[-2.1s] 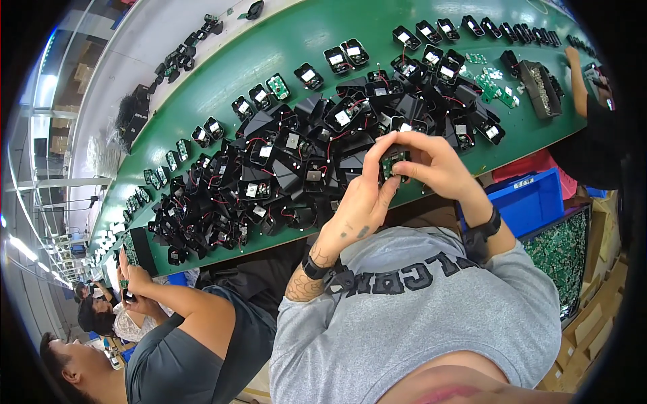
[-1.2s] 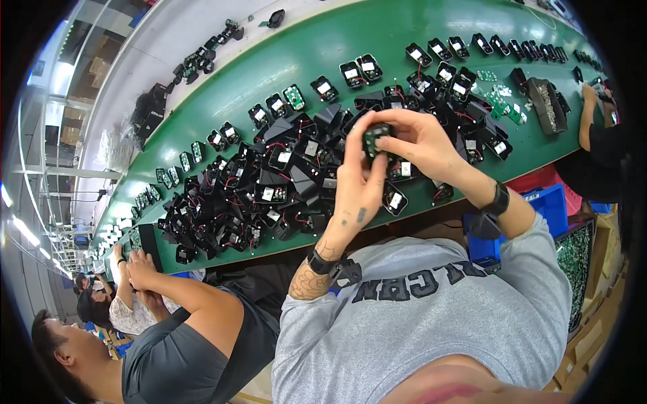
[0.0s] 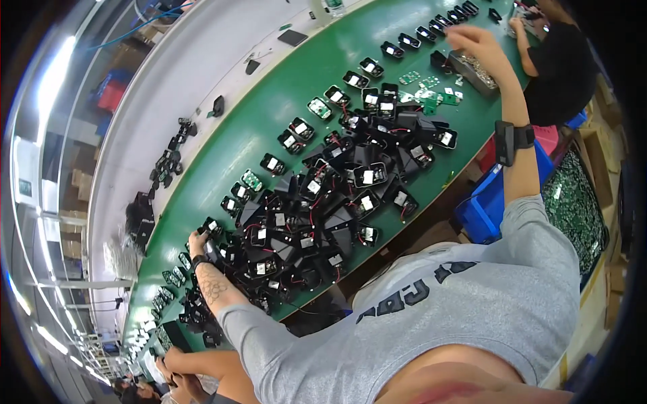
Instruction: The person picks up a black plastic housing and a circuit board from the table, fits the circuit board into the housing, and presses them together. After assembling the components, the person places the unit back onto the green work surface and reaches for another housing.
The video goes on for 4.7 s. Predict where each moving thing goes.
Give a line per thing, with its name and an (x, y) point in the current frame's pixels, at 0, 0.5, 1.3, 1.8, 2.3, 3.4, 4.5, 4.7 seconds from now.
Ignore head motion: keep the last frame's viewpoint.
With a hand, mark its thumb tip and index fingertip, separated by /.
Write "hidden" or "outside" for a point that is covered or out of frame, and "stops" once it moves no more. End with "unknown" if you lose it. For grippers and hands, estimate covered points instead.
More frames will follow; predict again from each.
black plastic housing: (203, 236) (162, 236) (335, 205) (341, 204) (347, 206) (358, 213) stops
green circuit board: hidden (455, 100) (362, 193) (363, 201) (354, 198) (367, 214) stops
left hand: (208, 230)/(203, 230) (167, 231)/(153, 217) (351, 206)/(338, 181) (350, 208)/(342, 183) (357, 204)/(341, 188) (365, 219)/(366, 199) stops
right hand: (451, 43)/(446, 40) (459, 109)/(461, 99) (378, 201)/(366, 176) (377, 208)/(367, 179) (373, 214)/(370, 204) (374, 218)/(371, 220) (375, 215)/(373, 212) (375, 214)/(373, 203)

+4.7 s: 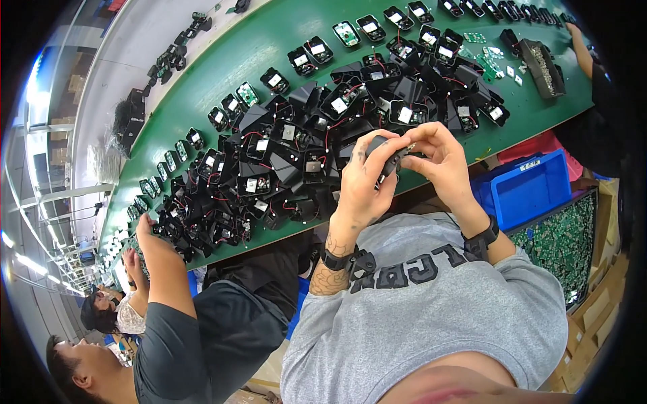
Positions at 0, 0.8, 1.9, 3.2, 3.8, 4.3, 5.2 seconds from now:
black plastic housing: (384, 157) (383, 155) (391, 153) (285, 99) (272, 61) (248, 74) (248, 74)
green circuit board: (398, 159) (403, 150) (392, 151) (286, 99) (272, 61) (248, 73) (248, 73)
black plastic housing: (195, 138) (195, 138) (195, 138) (195, 138) (195, 138) (195, 138) (311, 174)
left hand: (390, 167)/(402, 138) (393, 175)/(384, 129) (398, 166)/(372, 119) (307, 173)/(256, 147) (227, 202)/(225, 187) (189, 145)/(183, 146) (305, 180)/(276, 139)
right hand: (405, 161)/(406, 148) (411, 146)/(406, 145) (398, 153)/(386, 126) (281, 102)/(268, 88) (275, 52)/(274, 47) (479, 133)/(440, 71) (497, 80)/(501, 74)

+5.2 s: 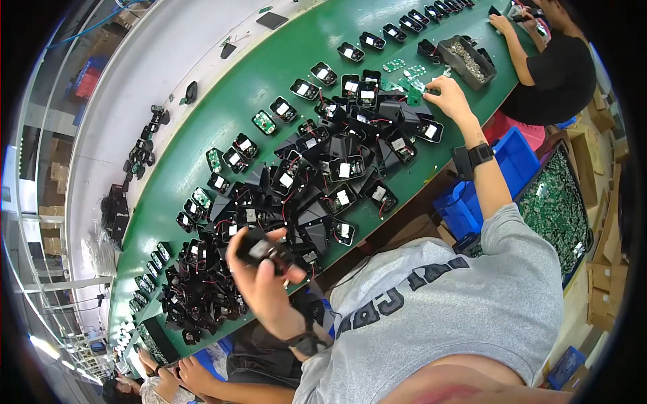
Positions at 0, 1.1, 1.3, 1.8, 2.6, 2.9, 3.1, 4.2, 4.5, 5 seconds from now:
black plastic housing: (265, 252) (287, 216) (288, 216) (295, 222) (288, 226) (289, 225) (285, 235) (293, 221) (300, 223) (301, 233)
green circuit board: (417, 94) (324, 200) (324, 203) (323, 203) (319, 208) (316, 208) (313, 206) (321, 207) stops
left hand: (264, 257)/(237, 229) (318, 212)/(280, 194) (318, 211)/(284, 195) (323, 210)/(290, 200) (317, 213)/(287, 203) (319, 212)/(292, 201) (313, 212)/(282, 208) (323, 213)/(295, 193) (323, 213)/(299, 196) (325, 219)/(301, 206)
right hand: (426, 96)/(429, 87) (349, 213)/(338, 193) (347, 211)/(337, 195) (341, 208)/(338, 203) (337, 212)/(333, 209) (336, 214)/(329, 212) (334, 212)/(328, 206) (337, 202)/(336, 198) (334, 206)/(334, 206) (337, 220)/(344, 217)

